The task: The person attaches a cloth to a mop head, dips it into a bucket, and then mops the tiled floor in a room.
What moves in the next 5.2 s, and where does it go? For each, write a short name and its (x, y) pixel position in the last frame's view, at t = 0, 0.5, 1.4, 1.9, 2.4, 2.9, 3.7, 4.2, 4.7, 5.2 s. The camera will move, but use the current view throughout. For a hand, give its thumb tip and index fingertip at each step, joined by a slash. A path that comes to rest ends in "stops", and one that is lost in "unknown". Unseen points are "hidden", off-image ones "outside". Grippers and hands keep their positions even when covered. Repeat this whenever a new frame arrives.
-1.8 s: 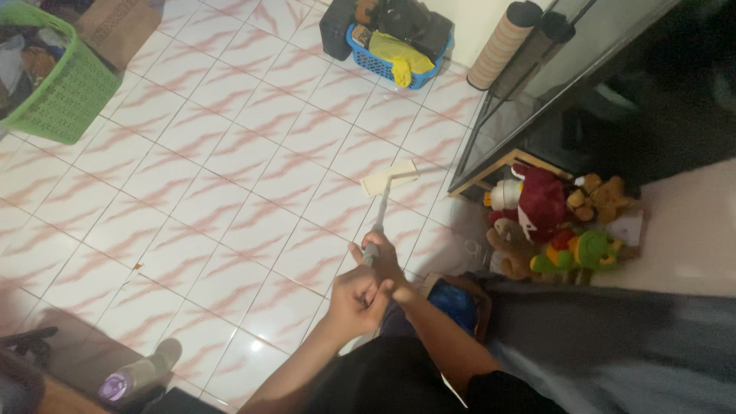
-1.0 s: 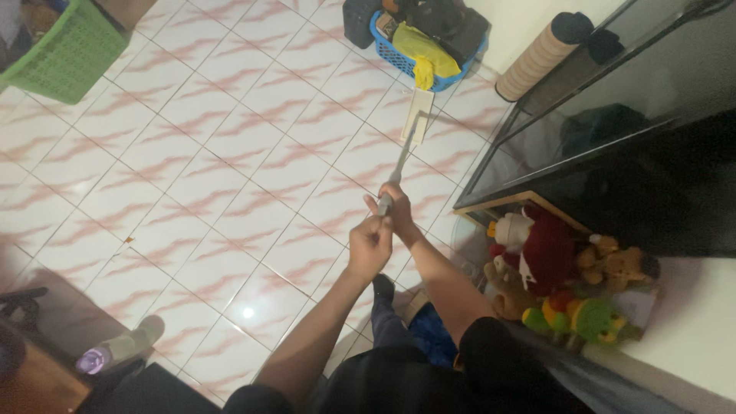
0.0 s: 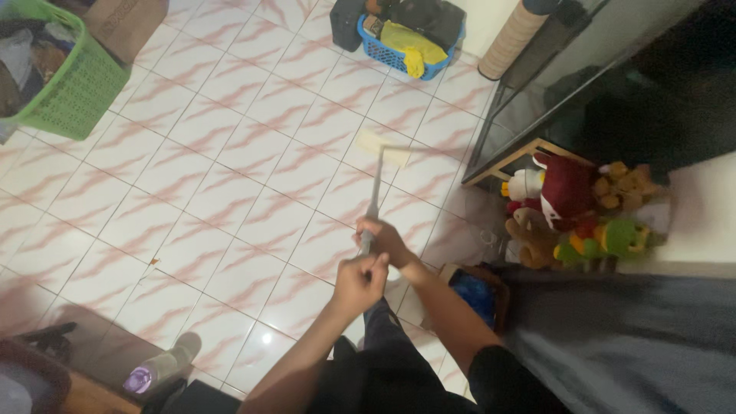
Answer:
flat mop with grey handle and cream head: (375, 193) (394, 107) (315, 229) (333, 185) (352, 84) (327, 61) (266, 151) (241, 212) (308, 107) (297, 96)
left hand: (386, 257)/(375, 276) (404, 157)/(391, 170) (299, 298)/(283, 319) (315, 238)/(295, 254) (340, 125)/(329, 137) (318, 103)/(312, 114) (234, 188)/(220, 206) (206, 287)/(188, 311) (296, 157)/(288, 168) (285, 142)/(278, 153)
right hand: (356, 239)/(361, 233) (382, 152)/(383, 151) (287, 276)/(304, 271) (311, 218)/(323, 217) (330, 135)/(341, 131) (312, 119)/(320, 112) (249, 207)/(261, 201) (222, 266)/(237, 260) (304, 162)/(308, 157) (289, 149)/(295, 144)

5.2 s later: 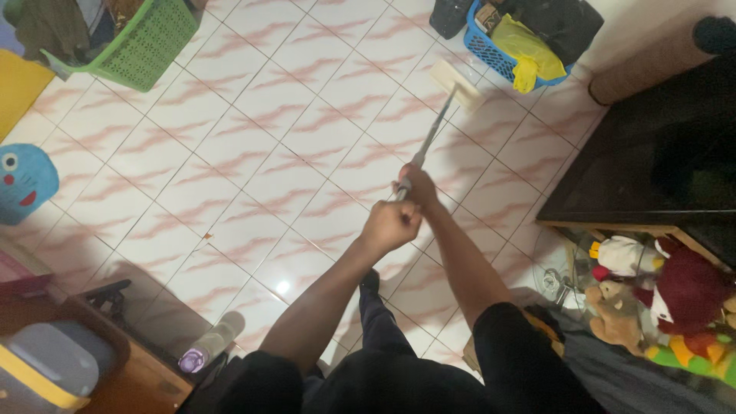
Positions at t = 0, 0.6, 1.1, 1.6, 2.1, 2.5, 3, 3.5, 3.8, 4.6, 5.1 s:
flat mop with grey handle and cream head: (428, 140) (291, 357) (296, 350) outside (279, 387) outside outside outside outside outside outside
left hand: (419, 211)/(408, 221) outside outside outside outside outside outside outside outside outside outside
right hand: (393, 183)/(402, 181) (250, 381)/(266, 375) (276, 369)/(282, 365) outside (269, 413)/(277, 405) outside outside outside outside outside outside

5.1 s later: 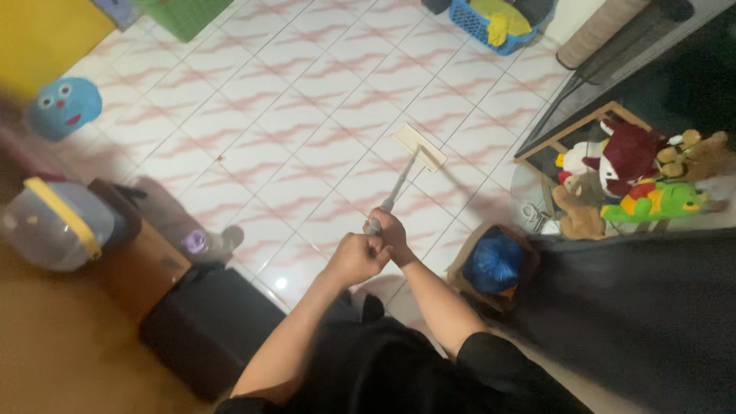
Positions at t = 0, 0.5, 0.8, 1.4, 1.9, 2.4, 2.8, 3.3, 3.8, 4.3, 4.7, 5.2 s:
flat mop with grey handle and cream head: (399, 184) (443, 100) (474, 64) (512, 3) (501, 3) (491, 9) (469, 25) (381, 152) (381, 185) (406, 196) (350, 318) (364, 324)
left hand: (389, 251)/(373, 260) (436, 143)/(421, 142) (473, 88)/(453, 99) (512, 35)/(508, 41) (490, 29)/(490, 35) (503, 31)/(495, 36) (490, 53)/(485, 52) (348, 199)/(345, 210) (354, 237)/(356, 246) (397, 255)/(392, 258) (307, 411)/outside outside
right hand: (366, 224)/(372, 226) (411, 138)/(417, 138) (446, 107)/(450, 100) (473, 54)/(480, 50) (459, 56)/(467, 52) (463, 84)/(463, 76) (445, 99)/(445, 93) (348, 222)/(352, 214) (349, 238)/(358, 226) (380, 224)/(381, 228) (309, 349)/(322, 347) (338, 356)/(342, 350)

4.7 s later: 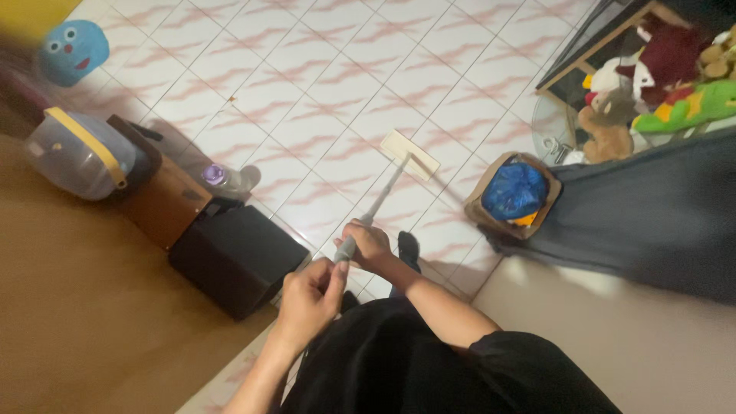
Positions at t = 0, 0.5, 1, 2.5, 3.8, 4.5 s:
flat mop with grey handle and cream head: (381, 198) (393, 210) (419, 207) (471, 151) (502, 146) (464, 162)
left hand: (346, 262)/(336, 281) (370, 282)/(364, 288) (391, 277)/(384, 282) (461, 236)/(447, 233) (476, 185)/(451, 193) (448, 216)/(431, 233)
right hand: (338, 240)/(350, 239) (366, 254)/(370, 247) (380, 240)/(388, 237) (423, 173)/(433, 182) (448, 171)/(460, 174) (413, 208)/(428, 199)

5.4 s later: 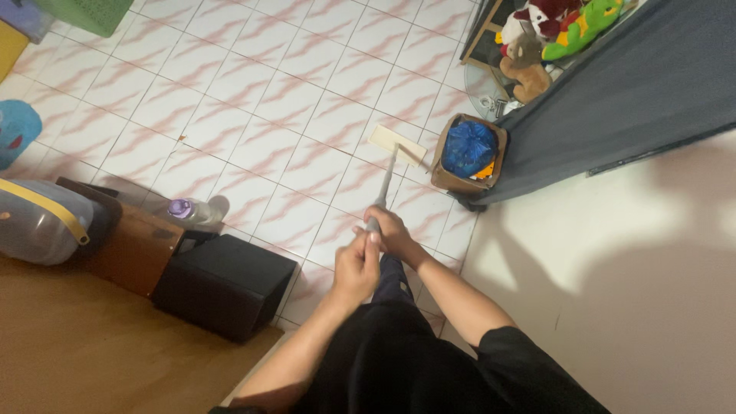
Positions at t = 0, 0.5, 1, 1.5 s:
flat mop with grey handle and cream head: (386, 183) (399, 128) (427, 48) (403, 93)
left hand: (374, 234)/(380, 248) (387, 177)/(392, 191) (439, 93)/(432, 105) (396, 132)/(394, 145)
right hand: (355, 228)/(368, 221) (374, 189)/(382, 181) (409, 112)/(413, 99) (377, 155)/(384, 149)

